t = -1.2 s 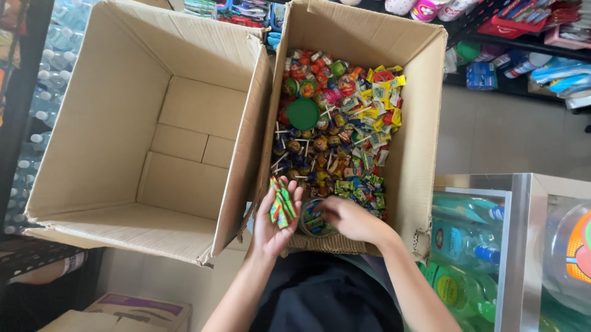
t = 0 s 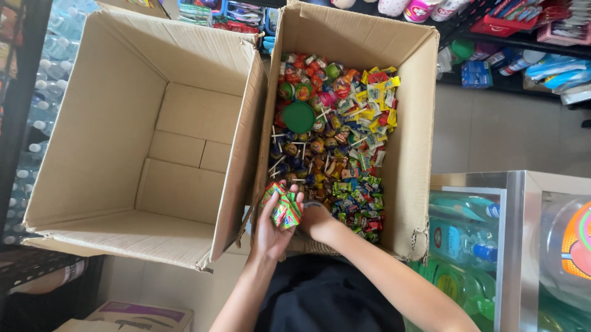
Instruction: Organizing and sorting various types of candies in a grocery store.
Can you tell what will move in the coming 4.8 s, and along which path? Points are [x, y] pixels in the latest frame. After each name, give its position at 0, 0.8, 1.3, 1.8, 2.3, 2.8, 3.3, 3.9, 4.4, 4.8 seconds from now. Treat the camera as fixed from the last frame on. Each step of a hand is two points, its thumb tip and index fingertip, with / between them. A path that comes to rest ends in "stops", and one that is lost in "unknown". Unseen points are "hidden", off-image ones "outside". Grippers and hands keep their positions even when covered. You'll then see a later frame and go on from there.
bunch of green striped gum packets: [284, 207] [298, 193] [304, 179] [327, 151] [299, 141] [307, 150] stops
left hand: [274, 194]/[284, 182] [290, 182]/[298, 167] [311, 174]/[319, 171] [329, 155]/[321, 159] [292, 175]/[288, 166] [302, 169]/[302, 162] [345, 170]/[345, 166] [349, 171]/[363, 163] [350, 174]/[351, 162] [353, 170]/[360, 162]
right hand: [300, 220]/[300, 221] [305, 196]/[318, 187] [318, 184]/[327, 164] [334, 156]/[338, 142] [300, 143]/[314, 131] [338, 150]/[340, 145] [357, 180]/[358, 174] [369, 193]/[376, 186] [363, 179]/[372, 174] [358, 184]/[366, 179]

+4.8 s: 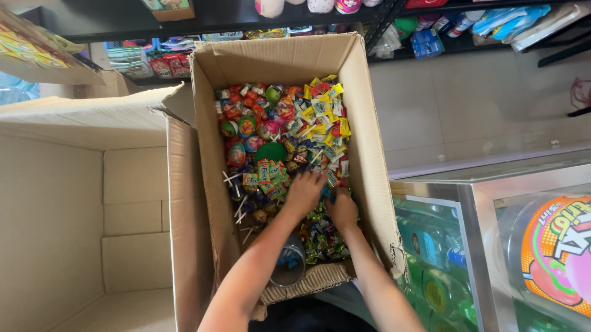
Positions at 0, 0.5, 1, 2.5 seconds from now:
blue wrapped candy: hidden [344, 194] [332, 207] hidden
left hand: [317, 189]/[322, 180] [322, 191]/[320, 184] [306, 197]/[303, 197] [253, 248]/[256, 239]
right hand: [327, 200]/[333, 192] [342, 197]/[340, 200] [343, 204]/[338, 209] [321, 229]/[316, 215]

